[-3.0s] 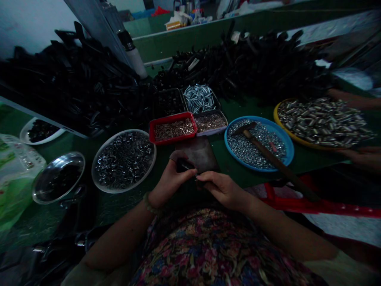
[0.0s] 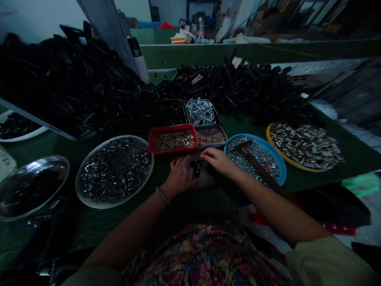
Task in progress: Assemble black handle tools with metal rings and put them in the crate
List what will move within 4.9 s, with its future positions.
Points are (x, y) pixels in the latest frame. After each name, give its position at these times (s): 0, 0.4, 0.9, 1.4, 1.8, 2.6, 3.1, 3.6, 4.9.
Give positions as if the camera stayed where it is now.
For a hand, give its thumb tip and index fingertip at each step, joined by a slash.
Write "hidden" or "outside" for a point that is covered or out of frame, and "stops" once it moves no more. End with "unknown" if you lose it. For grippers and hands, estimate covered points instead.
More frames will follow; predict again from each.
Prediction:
wooden-handled hammer: (262, 171) (262, 171) (262, 169) (227, 177) (263, 168) (270, 174) stops
black handle tool assembly: (196, 168) (195, 169) (197, 167) (195, 168) (193, 165) (188, 157) (180, 160) (180, 161) (185, 157)
shiny metal sleeve: hidden hidden hidden hidden hidden (271, 137) (203, 154) (185, 158) (183, 151)
right hand: (202, 156)/(201, 159) (199, 159)/(199, 162) (250, 159)/(252, 155) (215, 167)/(209, 160) (257, 152)/(256, 149) (266, 138)/(269, 132) (202, 159)/(200, 152) (189, 156)/(190, 153) (236, 111)/(240, 107)

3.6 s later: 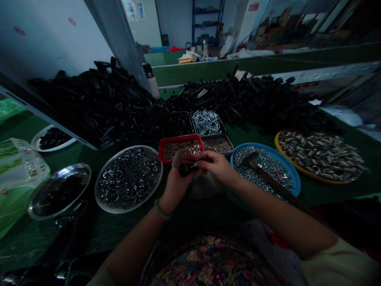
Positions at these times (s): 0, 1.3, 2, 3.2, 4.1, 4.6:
black handle tool assembly: (188, 168) (192, 165) (201, 180) (199, 183) stops
curved black lever: hidden (243, 128) (208, 181) (190, 184) (193, 184) hidden
shiny metal sleeve: (192, 166) (190, 159) (200, 175) (209, 179) stops
left hand: (197, 170)/(185, 150) (194, 162)/(195, 160) (203, 182)/(204, 180) (184, 145)/(186, 144) (192, 167)/(191, 155) (196, 175)/(198, 159)
right hand: (196, 163)/(197, 161) (239, 122)/(243, 118) (211, 171)/(216, 185) (192, 144)/(191, 144) (217, 176)/(208, 170) (214, 175)/(212, 167)

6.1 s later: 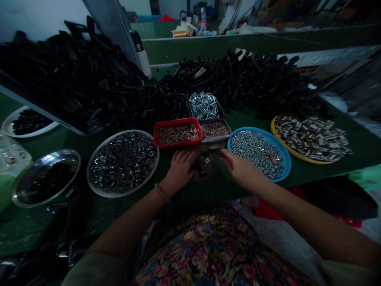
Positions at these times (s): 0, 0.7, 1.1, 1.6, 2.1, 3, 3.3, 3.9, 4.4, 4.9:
wooden-handled hammer: (238, 172) hidden hidden (270, 163) (270, 163) (255, 163) (235, 167) (231, 174) (253, 170) (251, 169)
shiny metal sleeve: (207, 160) (198, 156) (197, 155) hidden hidden (198, 155) stops
left hand: (194, 169)/(198, 155) (197, 154)/(191, 155) (214, 126)/(211, 128) (206, 129)/(208, 127) (196, 160)/(196, 159) (196, 171)/(198, 161) (195, 172)/(197, 160) (178, 140)/(177, 133) (212, 126)/(211, 129) (207, 141)/(207, 142)
right hand: (220, 159)/(214, 151) (214, 128)/(214, 127) (218, 130)/(217, 132) (202, 150)/(199, 150) (203, 155)/(199, 155) (245, 156)/(241, 149) (220, 157)/(213, 144) (222, 168)/(214, 152) (245, 162)/(241, 150) (245, 161)/(240, 151)

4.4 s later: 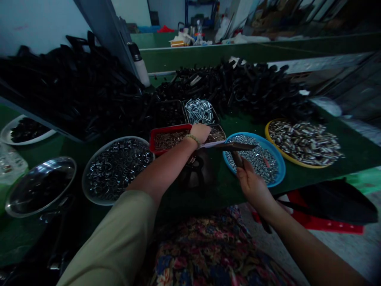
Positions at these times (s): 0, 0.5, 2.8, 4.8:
black handle tool assembly: (194, 166) (194, 166) (194, 169) (35, 239)
curved black lever: (188, 172) (188, 172) (190, 180) hidden
left hand: (207, 132)/(207, 135) (201, 148)/(202, 148) (60, 158)/(54, 173) (37, 226)/(38, 220)
right hand: (238, 168)/(235, 156) (239, 168)/(234, 157) (196, 180)/(207, 183) unknown

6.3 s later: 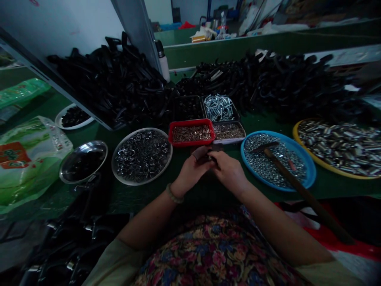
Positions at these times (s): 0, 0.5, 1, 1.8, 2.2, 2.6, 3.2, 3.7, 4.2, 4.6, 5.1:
small black tool head with bolt: (208, 157) (203, 166) (206, 170) (275, 184) (283, 185) (292, 181) (268, 175) (242, 167) (230, 165) (231, 160) (225, 171)
black plastic handle: hidden hidden hidden hidden hidden hidden hidden hidden (159, 91) (170, 108) (212, 157)
left hand: (214, 163)/(211, 149) (199, 172)/(198, 163) (149, 148)/(149, 147) (270, 176)/(271, 155) (281, 177)/(291, 147) (270, 161)/(277, 158) (256, 168)/(257, 167) (235, 149)/(237, 137) (169, 95)/(159, 84) (177, 108)/(173, 101) (221, 159)/(214, 152)
right hand: (211, 164)/(208, 154) (203, 168)/(204, 164) (206, 172)/(205, 168) (277, 189)/(270, 168) (286, 187)/(278, 179) (293, 184)/(288, 178) (268, 177)/(259, 172) (246, 169)/(242, 168) (234, 164)/(231, 162) (234, 163)/(228, 158) (230, 175)/(225, 169)

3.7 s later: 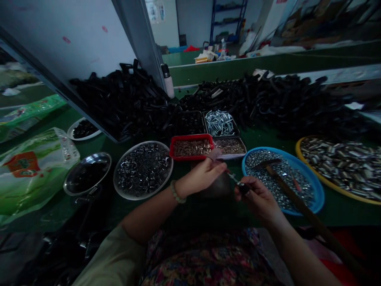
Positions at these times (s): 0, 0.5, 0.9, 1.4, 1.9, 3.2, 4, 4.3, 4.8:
small black tool head with bolt: (241, 187) (230, 184) (231, 178) (224, 190) (230, 204) (209, 187) (210, 185) (209, 184) (210, 187)
black plastic handle: hidden (162, 108) (171, 125) (211, 175) (217, 192) (207, 180) stops
left hand: (231, 170)/(234, 156) (172, 112)/(163, 102) (178, 125)/(174, 119) (219, 178)/(213, 169) (228, 209)/(221, 183) (208, 190)/(214, 176) (210, 189)/(208, 172) (210, 189)/(208, 171) (209, 188)/(207, 168)
right hand: (245, 189)/(241, 187) (232, 183)/(230, 180) (234, 182)/(228, 176) (229, 194)/(223, 187) (234, 206)/(231, 197) (198, 146)/(199, 145) (214, 171)/(213, 172) (212, 174)/(211, 174) (263, 176)/(262, 168)

